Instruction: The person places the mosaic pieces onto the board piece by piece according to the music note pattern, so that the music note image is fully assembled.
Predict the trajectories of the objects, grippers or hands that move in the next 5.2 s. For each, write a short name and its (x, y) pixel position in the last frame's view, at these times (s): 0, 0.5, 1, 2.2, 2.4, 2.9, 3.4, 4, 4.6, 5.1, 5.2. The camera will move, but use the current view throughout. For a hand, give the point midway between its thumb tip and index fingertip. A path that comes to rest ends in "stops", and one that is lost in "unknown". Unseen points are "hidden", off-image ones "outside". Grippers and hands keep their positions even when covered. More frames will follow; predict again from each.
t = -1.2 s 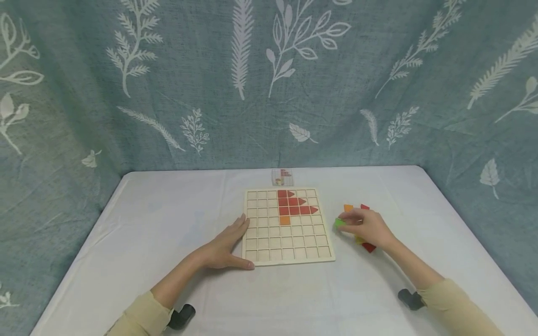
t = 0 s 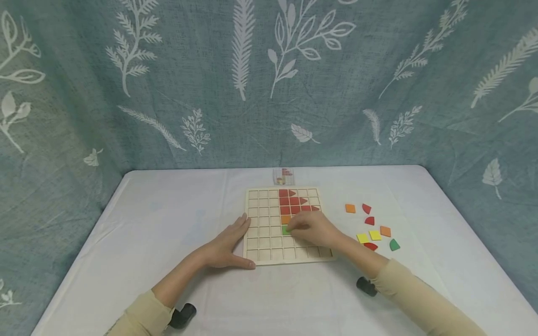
orange square tile: (351, 208) (350, 208) (350, 208) (310, 220) (298, 233) (287, 241) stops
red quarter-circle tile: (372, 246) (372, 246) (372, 246) (372, 246) (372, 246) (372, 246) (372, 246) (372, 246) (369, 247) (359, 249) (359, 249)
right hand: (278, 229) (309, 207) (338, 202) (300, 220) (289, 232) (279, 241) (285, 236) (334, 225) (356, 245) (346, 247) (346, 247)

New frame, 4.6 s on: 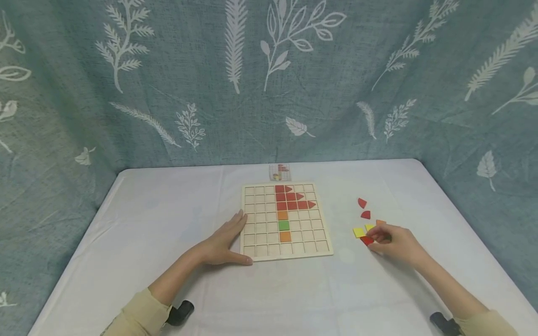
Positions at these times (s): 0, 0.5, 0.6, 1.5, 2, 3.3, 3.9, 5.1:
red quarter-circle tile: (367, 240) (357, 242) (357, 242) (347, 239) (301, 245) (285, 249) stops
yellow square tile: (359, 231) (350, 230) (350, 229) (350, 229) (350, 229) (350, 229) (349, 229) (289, 233)
right hand: (354, 239) (343, 241) (344, 241) (333, 239) (288, 246) (278, 242) (333, 223) (280, 233)

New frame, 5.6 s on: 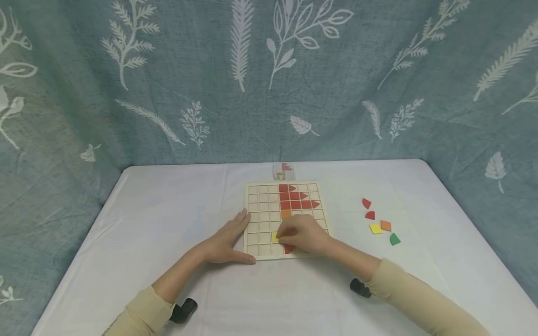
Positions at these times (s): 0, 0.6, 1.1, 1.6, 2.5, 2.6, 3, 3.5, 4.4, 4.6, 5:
yellow square tile: (376, 229) (376, 229) (376, 228) (364, 227) (288, 241) (282, 247) (276, 248) stops
orange square tile: (386, 226) (386, 226) (386, 226) (386, 226) (386, 226) (386, 226) (386, 226) (386, 226) (385, 222) (384, 221) (352, 218)
right hand: (267, 237) (311, 224) (361, 225) (351, 225) (279, 242) (274, 245) (269, 250) (301, 231) (373, 222) (372, 222) (340, 218)

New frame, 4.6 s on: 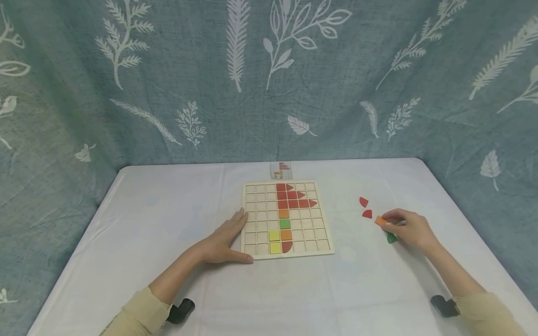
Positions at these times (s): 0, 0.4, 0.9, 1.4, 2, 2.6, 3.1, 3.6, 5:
orange square tile: (381, 220) (349, 218) (290, 231) (262, 237) stops
dark green quarter-circle tile: (392, 238) (392, 238) (392, 238) (392, 238) (392, 238) (393, 236) (393, 235) (366, 227) (264, 248)
right hand: (369, 221) (337, 218) (281, 230) (254, 237) (268, 230) (346, 226) (377, 234) (352, 226) (254, 249)

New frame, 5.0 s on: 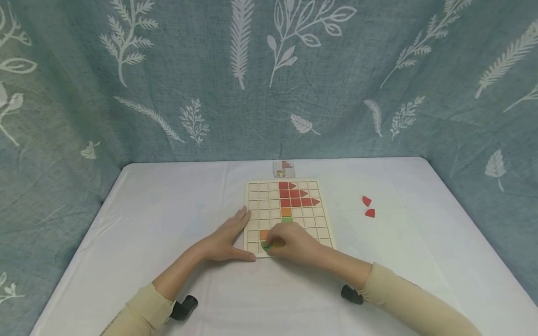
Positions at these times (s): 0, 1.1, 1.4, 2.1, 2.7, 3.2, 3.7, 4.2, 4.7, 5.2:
red quarter-circle tile: (371, 213) (371, 213) (371, 213) (369, 212) (346, 208) (301, 212) (277, 220) (275, 223) stops
right hand: (256, 246) (280, 225) (317, 212) (356, 209) (334, 207) (290, 212) (264, 220) (263, 222) (294, 206) (346, 198)

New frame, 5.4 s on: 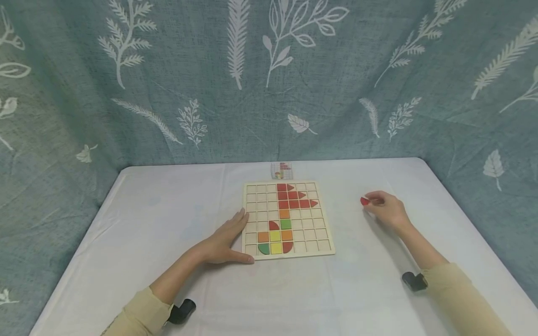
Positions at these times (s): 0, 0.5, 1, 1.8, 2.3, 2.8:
red quarter-circle tile: (364, 201) (360, 202) (355, 200) (289, 208) (264, 224) (262, 226)
right hand: (353, 200) (349, 200) (344, 199) (280, 207) (254, 222) (251, 225)

